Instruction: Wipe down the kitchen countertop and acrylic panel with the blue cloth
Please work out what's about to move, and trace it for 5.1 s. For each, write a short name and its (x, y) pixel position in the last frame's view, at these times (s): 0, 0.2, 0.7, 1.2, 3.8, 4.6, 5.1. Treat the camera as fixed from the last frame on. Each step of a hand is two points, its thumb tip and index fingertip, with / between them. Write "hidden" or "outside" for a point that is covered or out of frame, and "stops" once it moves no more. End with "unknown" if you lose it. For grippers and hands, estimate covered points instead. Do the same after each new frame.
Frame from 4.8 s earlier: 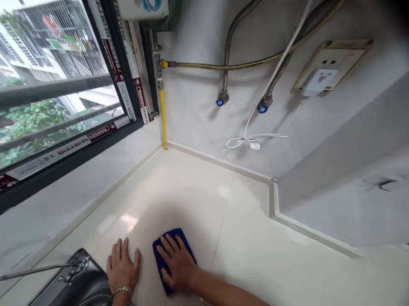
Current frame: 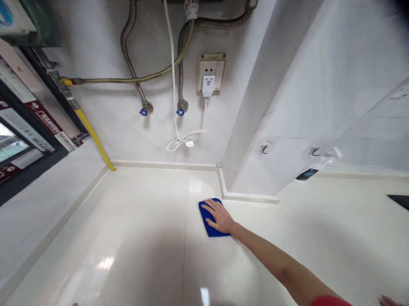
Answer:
blue cloth: (214, 218) (211, 202) (208, 182) (203, 187) outside outside outside
right hand: (207, 219)/(202, 205) (204, 200)/(203, 189) (202, 179)/(205, 172) (196, 184)/(200, 176) outside outside outside

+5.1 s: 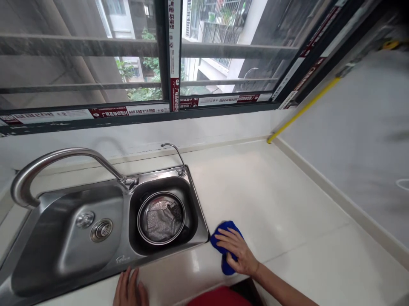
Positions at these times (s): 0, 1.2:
right hand: (232, 256)/(217, 247) (216, 247)/(205, 237)

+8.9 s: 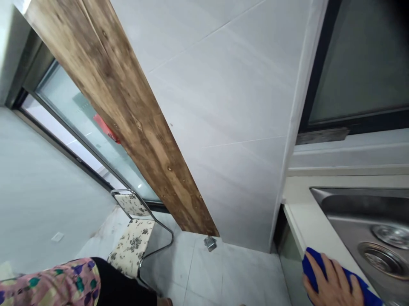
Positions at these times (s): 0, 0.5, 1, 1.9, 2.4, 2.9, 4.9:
blue cloth: (336, 281) (339, 289) (342, 298) (298, 195) (298, 192) (327, 261) (303, 185)

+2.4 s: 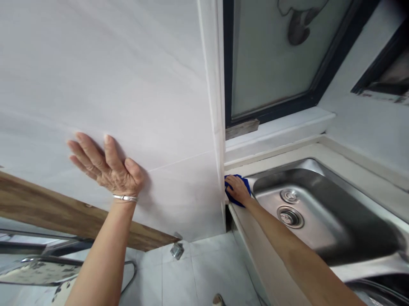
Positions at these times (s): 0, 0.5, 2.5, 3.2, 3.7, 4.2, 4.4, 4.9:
blue cloth: (237, 190) (272, 265) (239, 181) (275, 256) outside (259, 244) (243, 217) (278, 284)
right hand: (228, 186)/(224, 180) (260, 258)/(251, 243) (227, 184)/(225, 174) (267, 263)/(254, 243) outside (250, 235)/(246, 225) (237, 211)/(235, 204) (266, 273)/(259, 256)

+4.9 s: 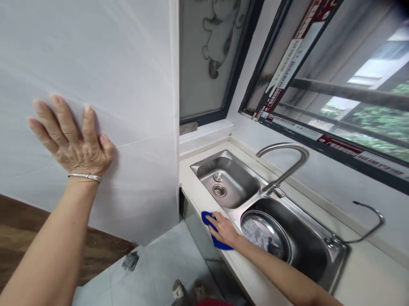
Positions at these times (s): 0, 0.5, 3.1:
blue cloth: (217, 230) (217, 236) (199, 201)
right hand: (211, 227)/(206, 218) (210, 233)/(203, 224) (192, 204)/(191, 194)

